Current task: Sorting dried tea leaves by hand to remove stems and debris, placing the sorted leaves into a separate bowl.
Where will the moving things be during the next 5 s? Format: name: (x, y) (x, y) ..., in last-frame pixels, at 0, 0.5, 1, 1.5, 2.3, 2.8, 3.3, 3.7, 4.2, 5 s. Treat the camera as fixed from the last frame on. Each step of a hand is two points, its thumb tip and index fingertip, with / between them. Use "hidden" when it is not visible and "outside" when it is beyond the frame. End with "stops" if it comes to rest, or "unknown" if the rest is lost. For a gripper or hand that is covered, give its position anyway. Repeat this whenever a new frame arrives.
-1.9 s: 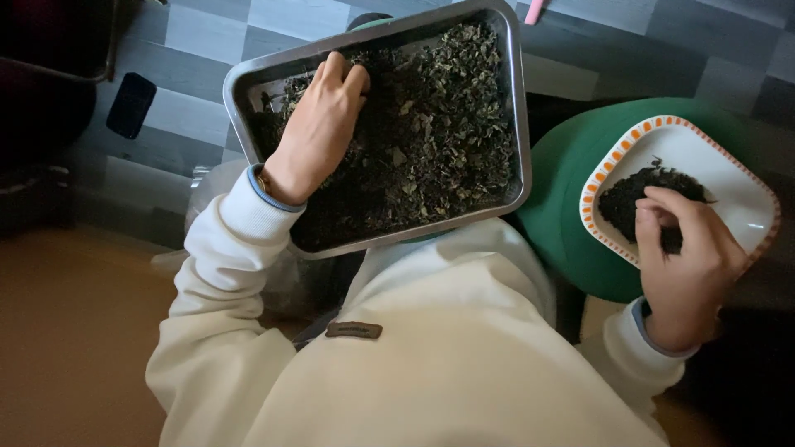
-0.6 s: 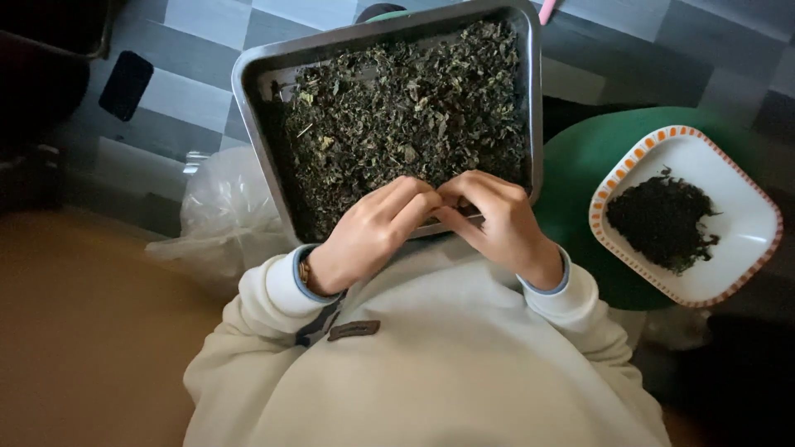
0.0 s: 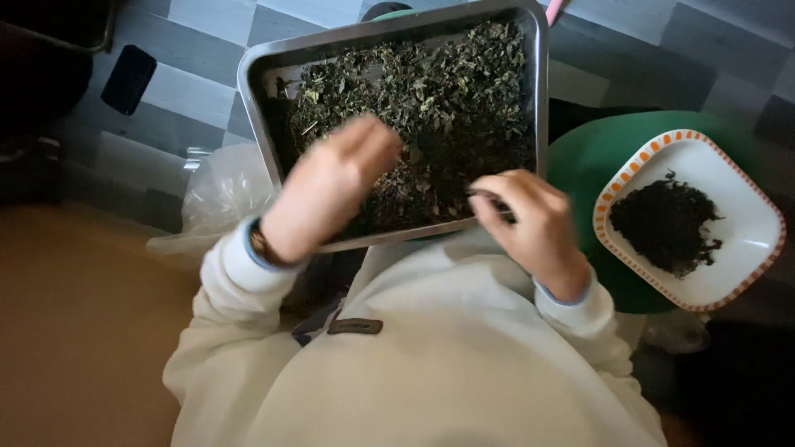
pinch of dried tea leaves: hidden hidden hidden hidden hidden hidden hidden hidden (365, 143) (388, 148)
left hand: (385, 146)/(388, 155) (370, 114)/(369, 96) (363, 101)/(369, 104) (423, 189)/(423, 189) (461, 214)/(457, 222) (451, 221)/(442, 220) (349, 176)/(336, 158) (341, 160)/(345, 149) (355, 154)/(356, 142) (377, 151)/(399, 121)
right hand: (474, 193)/(473, 188) (684, 207)/(678, 205) (708, 230)/(700, 222) (547, 217)/(549, 214) (463, 212)/(466, 215) (574, 204)/(573, 207) (715, 232)/(712, 224) (688, 223)/(681, 211) (669, 214)/(664, 212) (486, 199)/(491, 196)

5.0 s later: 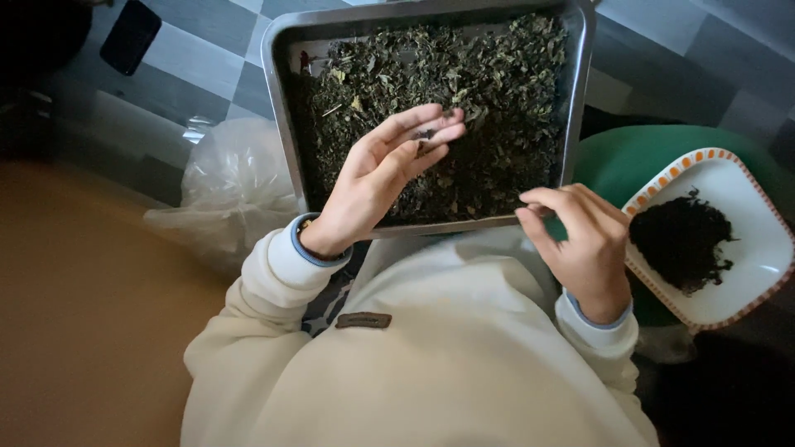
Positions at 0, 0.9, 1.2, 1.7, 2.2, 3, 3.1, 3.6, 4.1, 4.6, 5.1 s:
left hand: (416, 140)/(440, 110) (404, 145)/(428, 100) (398, 146)/(423, 101) (394, 143)/(422, 93) (416, 150)/(423, 84) (417, 158)/(425, 97) (419, 158)/(428, 101) (422, 166)/(431, 108) (430, 170)/(431, 99) (418, 108)/(416, 97) (484, 74)/(476, 72)
right hand: (521, 201)/(526, 198) (425, 144)/(432, 129) (420, 146)/(425, 129) (417, 145)/(415, 130) (432, 137)/(424, 127) (434, 150)/(423, 146) (439, 152)/(427, 148) (442, 157)/(436, 153) (465, 156)/(466, 158) (625, 181)/(631, 193) (749, 253)/(746, 254)

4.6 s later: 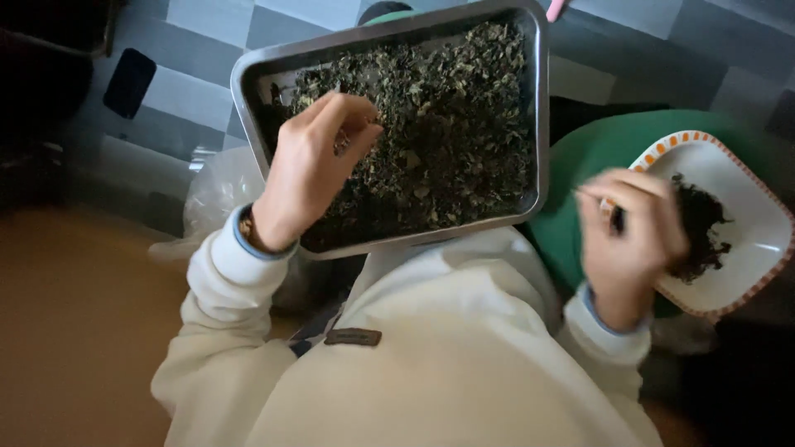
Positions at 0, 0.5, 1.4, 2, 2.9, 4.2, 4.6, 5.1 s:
small dried tea leaf with stem: hidden hidden hidden (433, 137) (377, 131) (412, 154) (478, 195) hidden
left hand: (376, 128)/(371, 118) (439, 88)/(431, 87) (448, 98)/(448, 96) (429, 143)/(425, 132) (377, 141)/(360, 110) (403, 151)/(410, 140) (467, 199)/(472, 188) (399, 144)/(397, 143)
right hand: (587, 178)/(593, 189) (732, 236)/(728, 238) (689, 218)/(680, 220) (455, 148)/(461, 132) (382, 129)/(384, 115) (419, 143)/(416, 150) (488, 188)/(485, 196) (727, 252)/(732, 249)

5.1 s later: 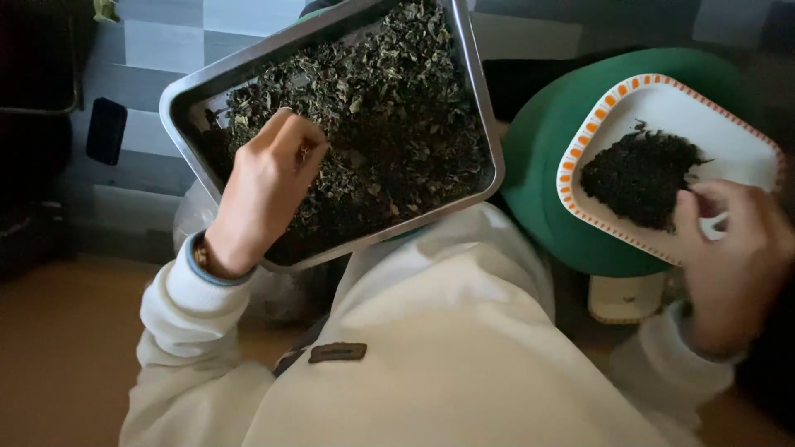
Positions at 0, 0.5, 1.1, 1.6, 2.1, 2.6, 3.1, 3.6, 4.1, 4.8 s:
small dark tea leaf piece: hidden hidden hidden (388, 90) (555, 108) hidden hidden hidden hidden hidden
left hand: (324, 146)/(318, 146) (349, 200)/(333, 198) (372, 220)/(354, 219) (381, 214)/(364, 213) (395, 213)/(377, 206) (392, 209)/(377, 192) (392, 211)/(373, 195) stops
right hand: (694, 194)/(697, 190) (453, 109)/(452, 82) (437, 90)/(434, 83) (390, 102)/(386, 91) (559, 112)/(566, 117) (564, 122)/(571, 107) (376, 87)/(337, 75) (357, 116)/(344, 104) (347, 131)/(312, 117) (367, 143)/(348, 124)

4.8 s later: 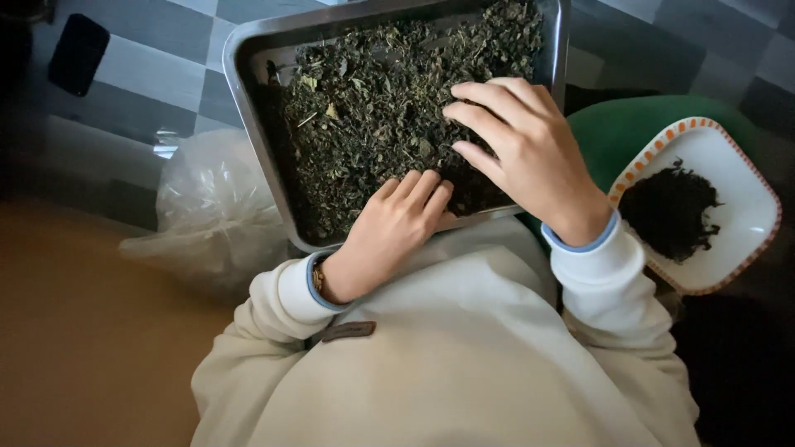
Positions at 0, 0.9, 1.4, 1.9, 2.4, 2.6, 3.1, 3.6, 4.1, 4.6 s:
left hand: (455, 208)/(440, 191) (458, 209)/(435, 200) (454, 210)/(439, 196) (459, 213)/(445, 192) (457, 213)/(446, 197) (454, 206)/(444, 192) (430, 141)/(414, 131) (420, 135)/(417, 135) (406, 165)/(425, 151) (411, 166)/(424, 160)
right hand: (459, 135)/(448, 112) (451, 118)/(446, 125) (434, 124)/(441, 131) (507, 144)/(512, 142) (757, 237)/(738, 233) (590, 437)/(581, 423) (552, 423)/(557, 398) (540, 124)/(558, 126) (512, 75)/(501, 54) (499, 73)/(500, 69)

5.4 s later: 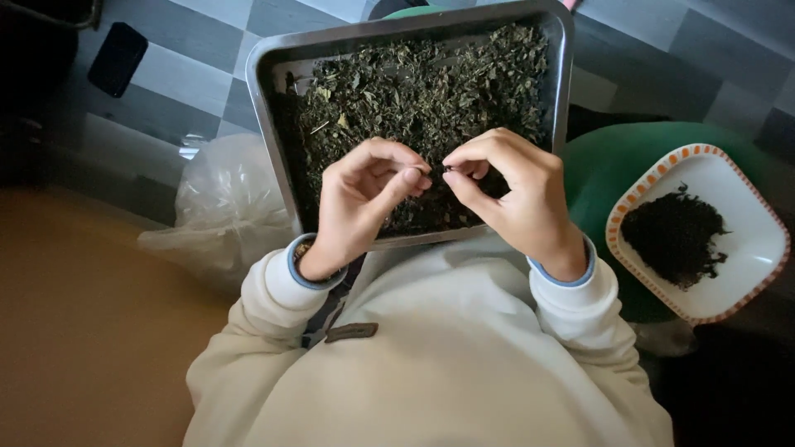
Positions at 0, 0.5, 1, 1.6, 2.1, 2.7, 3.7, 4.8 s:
small dark tea leaf piece: (445, 168) (442, 175) (461, 195) (493, 222) hidden hidden hidden hidden
left hand: (418, 172)/(419, 161) (429, 180)/(446, 177) (452, 204)/(466, 200) (470, 244)/(484, 223) (379, 171)/(356, 116) (405, 182)/(393, 114) (433, 165)/(422, 86) (402, 144)/(416, 116)
right hand: (449, 164)/(448, 167) (447, 170)/(444, 171) (463, 196)/(463, 193) (493, 218)/(500, 213) (729, 243)/(732, 234) (509, 204)/(533, 158) (445, 149)/(440, 101) (480, 138)/(486, 126)

